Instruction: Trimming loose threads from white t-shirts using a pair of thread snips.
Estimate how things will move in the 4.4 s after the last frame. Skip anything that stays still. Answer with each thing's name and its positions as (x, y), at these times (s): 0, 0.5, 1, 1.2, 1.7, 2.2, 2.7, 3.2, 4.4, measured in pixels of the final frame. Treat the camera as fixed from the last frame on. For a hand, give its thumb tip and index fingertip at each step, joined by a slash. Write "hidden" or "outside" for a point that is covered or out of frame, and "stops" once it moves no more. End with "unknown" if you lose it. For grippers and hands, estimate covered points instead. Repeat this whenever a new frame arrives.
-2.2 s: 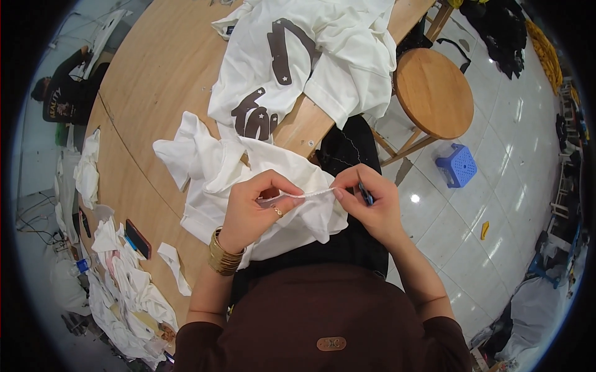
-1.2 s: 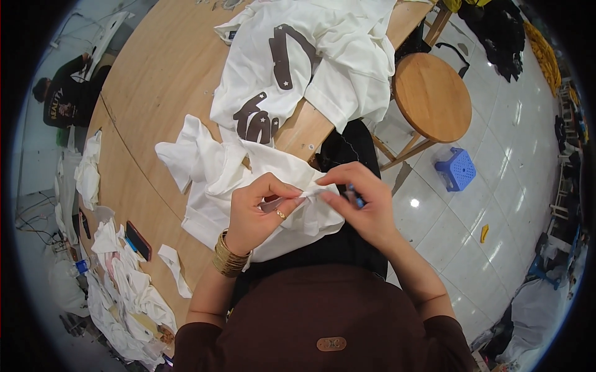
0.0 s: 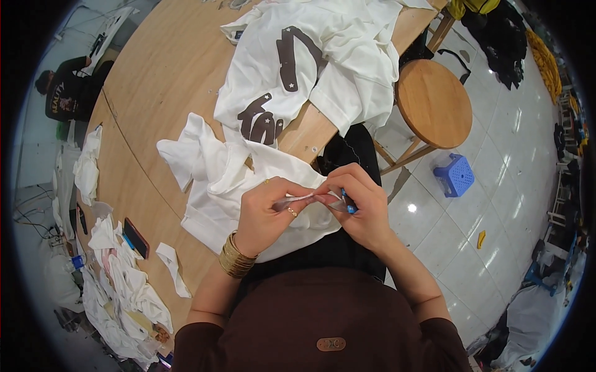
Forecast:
blue-handled thread snips: (346, 201) (352, 203) (357, 197) (347, 204) (351, 194) (363, 188) (354, 192) (360, 194) (345, 200)
left hand: (302, 201)/(302, 193) (299, 203)/(292, 198) (303, 205)/(292, 200) (306, 206)/(295, 200) (312, 204)/(307, 195) (308, 203)/(305, 197) (309, 204)/(307, 199) (313, 206)/(311, 198) (304, 206)/(307, 197)
right hand: (321, 198)/(323, 188) (322, 206)/(324, 195) (328, 200)/(330, 188) (321, 205)/(323, 194) (330, 196)/(334, 187) (333, 194)/(337, 183) (326, 193)/(330, 183) (336, 192)/(337, 181) (319, 204)/(324, 196)

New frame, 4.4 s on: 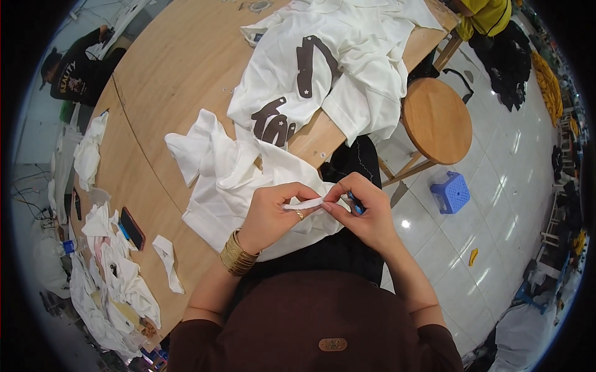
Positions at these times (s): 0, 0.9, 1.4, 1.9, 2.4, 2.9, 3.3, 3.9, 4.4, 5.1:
white t-shirt with small black lettering: (251, 179) (252, 179) (252, 179) (253, 179) (255, 180) (229, 188) (206, 199) (207, 197) (218, 189) (220, 188)
blue-handled thread snips: (353, 204) (355, 196) (366, 197) (352, 210) (362, 200) (332, 176) (278, 154) (275, 149) (295, 174) (288, 182)
left hand: (312, 207)/(316, 199) (309, 212)/(316, 200) (309, 204)/(313, 196) (313, 206)/(316, 198) (313, 200)/(314, 197) (278, 187)/(286, 185) (223, 196)/(233, 193) (236, 201)/(239, 198) (250, 197)/(258, 194) (244, 190)/(257, 194)
right hand: (328, 206)/(334, 198) (330, 204)/(337, 198) (340, 199)/(340, 182) (331, 207)/(335, 200) (338, 201)/(343, 189) (313, 179)/(307, 167) (266, 169)/(266, 167) (262, 167)/(263, 161) (276, 180)/(276, 175) (269, 197)/(273, 198)

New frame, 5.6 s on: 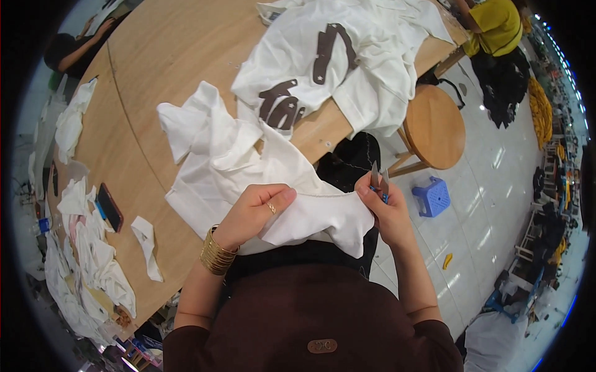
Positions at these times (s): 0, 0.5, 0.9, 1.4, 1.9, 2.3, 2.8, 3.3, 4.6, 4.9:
white t-shirt with small black lettering: (249, 174) (255, 175) (256, 176) (238, 175) (231, 168) (231, 171) (248, 173) stops
blue-handled thread snips: (379, 185) (383, 190) (384, 188) (387, 181) (367, 184) (365, 186) (344, 193) (338, 190) (347, 196) (367, 178)
left hand: (292, 193)/(297, 205) (314, 208)/(311, 218) (307, 195)/(310, 203) (316, 202)/(317, 201) (306, 193)/(306, 195) (301, 182)/(302, 187) (301, 176)/(291, 198) (297, 179)/(293, 195) (312, 183)/(315, 188) (312, 183)/(315, 186)
right hand: (358, 187)/(357, 195) (357, 193)/(354, 198) (358, 192)/(356, 194) (364, 173)/(366, 177) (344, 185)/(347, 192) (347, 183)/(349, 194) (324, 194)/(327, 186) (323, 191)/(324, 181) (334, 187)/(338, 182) (346, 170)/(349, 171)

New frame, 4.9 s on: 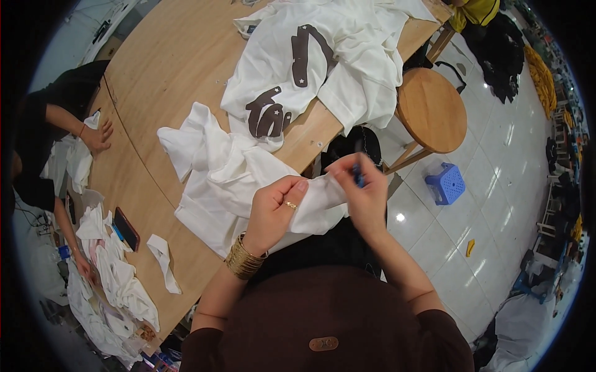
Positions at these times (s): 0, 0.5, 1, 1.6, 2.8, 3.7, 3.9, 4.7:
white t-shirt with small black lettering: (242, 182) (241, 182) (299, 197) (330, 201) (278, 190) (258, 188) (262, 190) (271, 189)
blue-handled thread snips: (358, 173) (342, 183) (394, 193) (421, 200) (410, 172) (359, 189) (411, 165) (381, 197)
left hand: (303, 185)/(307, 188) (299, 186)/(306, 189) (361, 188)/(362, 191) (376, 207)/(371, 211) (353, 196)/(347, 194) (353, 200)/(345, 198) (353, 203)/(342, 202) (359, 200)/(357, 195)
right hand: (335, 168)/(338, 168) (321, 179)/(321, 173) (379, 181)/(382, 179) (408, 201)/(403, 202) (376, 178)/(377, 172) (359, 187)/(361, 175) (387, 165)/(389, 161) (365, 190)/(367, 184)

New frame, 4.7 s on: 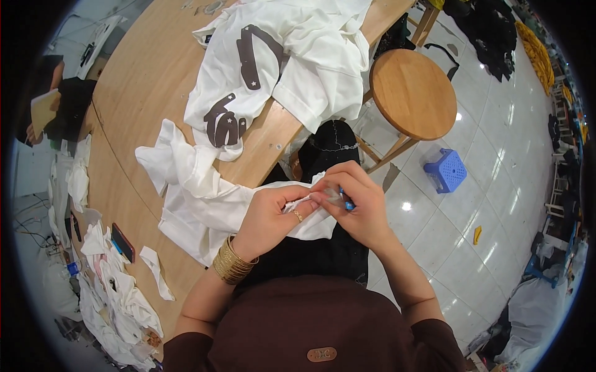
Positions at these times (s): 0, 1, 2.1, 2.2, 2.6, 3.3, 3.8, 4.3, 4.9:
white t-shirt with small black lettering: (221, 200) (271, 210) (241, 195) (239, 194) (225, 193) (220, 192) (211, 197) (144, 205) (81, 219)
blue-handled thread snips: (341, 198) (457, 201) (419, 171) (413, 167) (383, 151) (357, 172) (378, 162) (247, 95) (34, 111)
left hand: (317, 203)/(317, 197) (385, 211)/(389, 201) (342, 189)/(347, 180) (333, 183)/(340, 180) (309, 181)/(320, 181) (305, 193)/(312, 184) (299, 193)/(300, 183) (62, 177)/(65, 170) (34, 206)/(39, 202)
right hand: (322, 192)/(323, 185) (423, 195)/(427, 191) (384, 171)/(387, 169) (384, 162)/(386, 159) (350, 153)/(351, 147) (329, 189)/(331, 184) (345, 176)/(347, 167) (226, 141)/(234, 130) (35, 140)/(48, 135)

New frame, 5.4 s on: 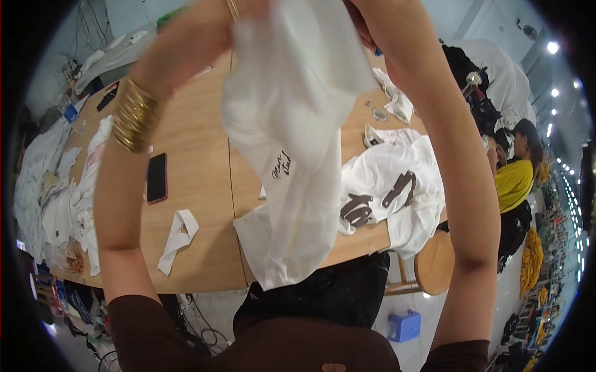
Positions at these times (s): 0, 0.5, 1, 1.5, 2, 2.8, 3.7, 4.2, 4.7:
white t-shirt with small black lettering: (291, 139) (235, 151) (261, 173) (289, 219) (283, 231) (269, 140) (307, 176) (307, 191) (307, 191)
blue-handled thread snips: (357, 138) (309, 162) (365, 232) (363, 247) (278, 205) (393, 84) (364, 227) (385, 237) (378, 226)
right hand: outside (306, 158)/(306, 160) (362, 226)/(354, 215) (353, 246)/(351, 240) (272, 213)/(272, 204) (370, 96)/(387, 101) (361, 230)/(363, 221) (381, 237)/(382, 226) (379, 228)/(380, 217)

